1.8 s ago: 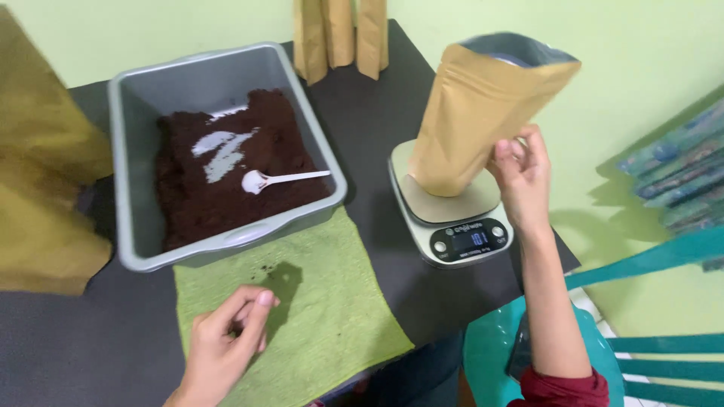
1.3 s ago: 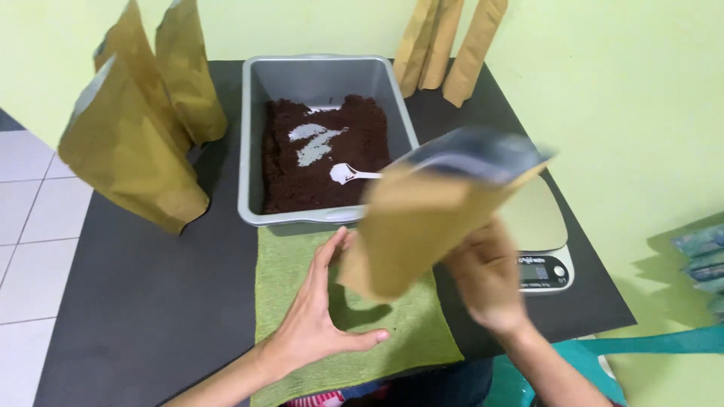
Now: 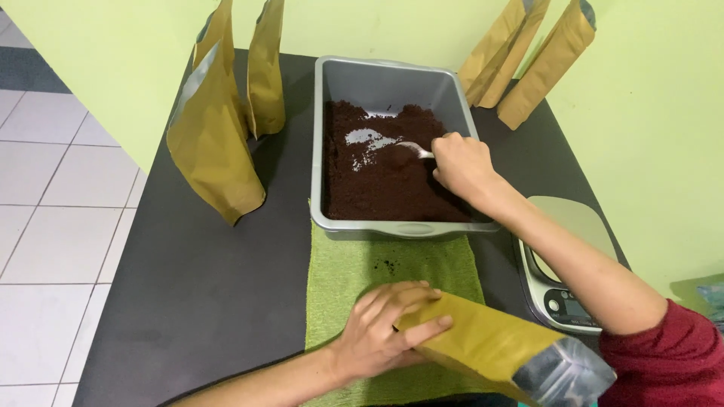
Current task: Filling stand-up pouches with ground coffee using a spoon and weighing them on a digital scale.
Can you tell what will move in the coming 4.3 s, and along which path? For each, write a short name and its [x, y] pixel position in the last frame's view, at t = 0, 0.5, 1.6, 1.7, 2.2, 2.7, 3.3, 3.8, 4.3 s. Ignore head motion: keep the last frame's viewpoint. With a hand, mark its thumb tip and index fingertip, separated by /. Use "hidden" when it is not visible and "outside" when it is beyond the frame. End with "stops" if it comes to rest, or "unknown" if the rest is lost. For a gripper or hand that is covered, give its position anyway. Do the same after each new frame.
gold stand-up pouch: [498, 345] [482, 311] [440, 248] [439, 249] [445, 249] [500, 329] [492, 313] [452, 259] [442, 250]
white plastic spoon: [423, 151] [390, 175] [557, 184] [548, 202] [554, 172] [407, 129] [383, 171] [456, 139] [565, 188]
left hand: [445, 341]/[445, 318] [435, 340]/[422, 284] [428, 301]/[406, 248] [427, 302]/[406, 248] [423, 303]/[401, 253] [439, 319]/[454, 309] [441, 340]/[444, 292] [435, 317]/[406, 251] [431, 308]/[409, 250]
right hand: [447, 169]/[445, 165] [404, 168]/[399, 180] [603, 173]/[577, 190] [592, 189]/[572, 210] [615, 174]/[585, 170] [433, 141]/[427, 137] [398, 164]/[397, 178] [478, 134]/[475, 155] [615, 181]/[592, 201]

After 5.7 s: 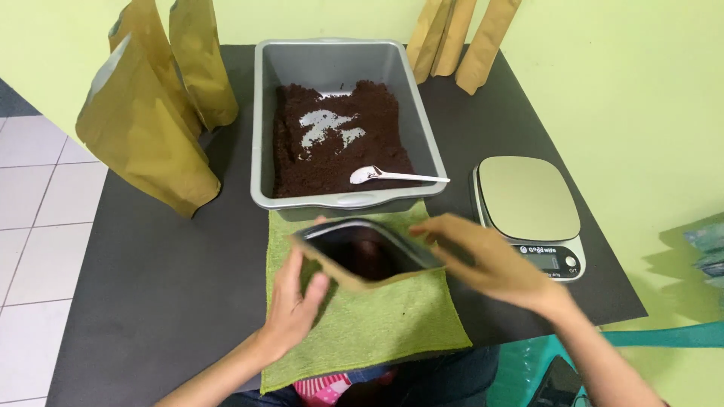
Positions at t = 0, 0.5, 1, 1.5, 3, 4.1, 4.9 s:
gold stand-up pouch: [362, 258] [385, 224] [528, 183] [603, 139] [601, 141] [375, 251] [425, 291]
left hand: [332, 275]/[324, 224] [339, 254]/[344, 236] [454, 205]/[465, 195] [536, 167]/[530, 142] [402, 247]/[404, 259] [372, 303]/[345, 224] [383, 286]/[370, 244]
right hand: [436, 252]/[410, 234] [440, 242]/[427, 242] [531, 234]/[533, 236] [605, 185]/[606, 179] [590, 232]/[614, 214] [409, 267]/[399, 245] [391, 176]/[407, 174]

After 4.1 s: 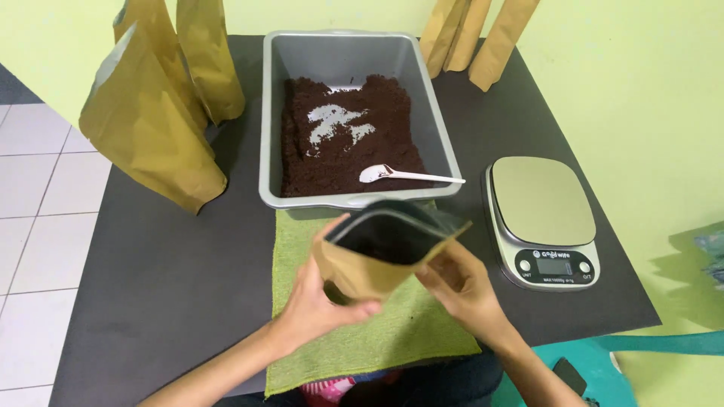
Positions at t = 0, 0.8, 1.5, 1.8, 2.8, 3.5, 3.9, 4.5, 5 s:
gold stand-up pouch: [382, 251] [432, 293] [435, 291] [422, 268] [390, 230] [429, 285] [415, 257] [386, 227] [373, 214]
white plastic spoon: [407, 175] [392, 170] [361, 151] [362, 146] [451, 190] [359, 130] [370, 122] [445, 190] [408, 151]
left hand: [380, 308]/[352, 223] [391, 288]/[379, 245] [389, 290]/[376, 256] [384, 283]/[372, 249] [380, 272]/[354, 214] [394, 289]/[391, 263] [394, 287]/[375, 238] [383, 274]/[359, 212] [387, 266]/[355, 210]
right hand: [418, 269]/[408, 246] [400, 173]/[416, 171] [375, 144]/[381, 157] [378, 136]/[383, 157] [516, 197]/[495, 193] [385, 132]/[382, 138] [392, 119]/[391, 139] [501, 196]/[489, 195] [431, 149]/[431, 153]

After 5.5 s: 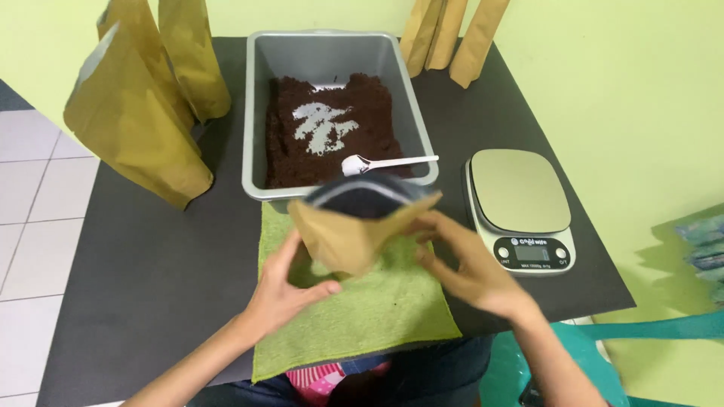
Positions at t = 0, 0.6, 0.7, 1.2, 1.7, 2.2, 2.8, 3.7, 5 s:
gold stand-up pouch: [356, 226] [369, 233] [393, 217] [594, 131] [593, 134] [593, 134] [593, 134] [594, 135] [405, 277]
left hand: [344, 284]/[319, 215] [325, 257]/[329, 247] [347, 247]/[353, 233] [520, 155]/[522, 152] [423, 264]/[433, 250] [343, 234]/[346, 241] [346, 233]/[349, 241] [349, 224]/[349, 237] [370, 261]/[366, 247]
right hand: [420, 250]/[400, 221] [400, 252]/[395, 250] [429, 252]/[423, 251] [589, 175]/[583, 178] [519, 272]/[496, 271] [473, 280]/[464, 274] [562, 265]/[547, 258] [586, 173]/[589, 171] [387, 164]/[389, 161]

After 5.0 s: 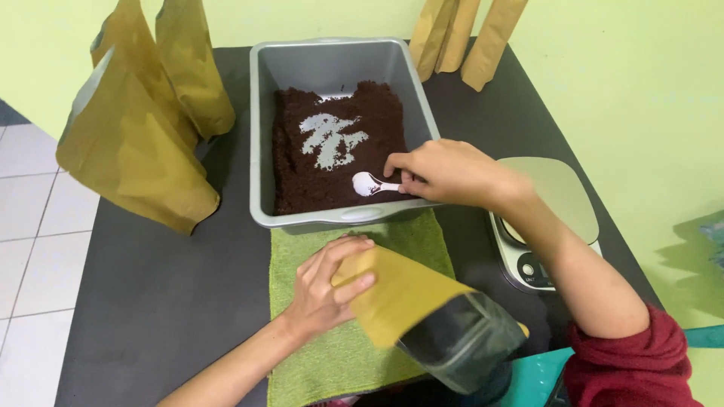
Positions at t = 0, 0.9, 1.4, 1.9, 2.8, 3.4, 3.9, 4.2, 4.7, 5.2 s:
gold stand-up pouch: [424, 311] [410, 251] [409, 258] [414, 250] [404, 243] stops
white plastic spoon: [388, 187] [466, 233] [477, 239] [488, 246] [500, 228] [508, 230] [497, 240] [507, 213] [508, 210] [501, 223]
left hand: [384, 291]/[381, 281] [393, 290]/[367, 240] [394, 287]/[374, 246] [396, 292]/[366, 238] [388, 283]/[353, 231] stops
right hand: [400, 184]/[401, 180] [514, 247]/[502, 241] [468, 255]/[469, 272] [508, 237]/[529, 260] [545, 223]/[535, 237] [544, 228]/[532, 238] [537, 241]/[527, 246] [557, 215]/[532, 218] [557, 223]/[537, 215] [543, 218]/[522, 226]

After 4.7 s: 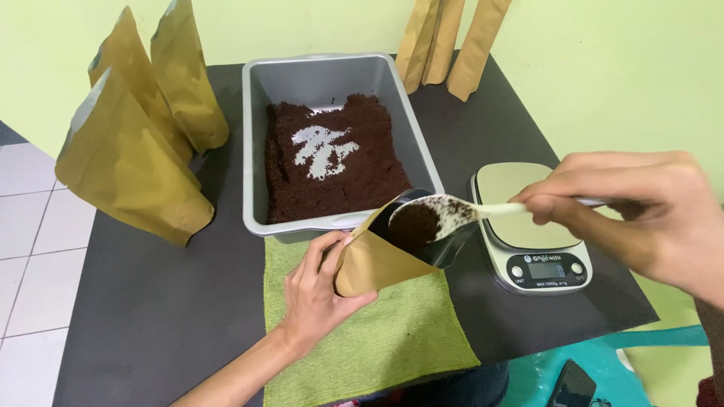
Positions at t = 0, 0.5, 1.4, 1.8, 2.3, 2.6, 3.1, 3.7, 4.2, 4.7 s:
gold stand-up pouch: [393, 249] [394, 249] [397, 245] [382, 231] [370, 200] [381, 259] [367, 263] [602, 151] [606, 146] [606, 146]
white plastic spoon: [492, 210] [488, 224] [511, 118] [437, 160] [408, 181] [392, 192] stops
left hand: [382, 289]/[345, 235] [382, 290]/[345, 236] [381, 288]/[345, 237] [386, 291]/[337, 234] [401, 289]/[329, 226] [389, 310]/[343, 246] [333, 296]/[333, 305] [533, 177]/[531, 168] [470, 270]/[480, 265] [385, 268]/[387, 293]
right hand: [535, 219]/[516, 212] [525, 216]/[505, 224] [536, 135]/[531, 120] [460, 162]/[452, 157] [469, 239]/[440, 215] [423, 274]/[420, 259] [413, 285]/[409, 270] [600, 198]/[600, 197] [564, 268]/[548, 273] [454, 305]/[464, 315]

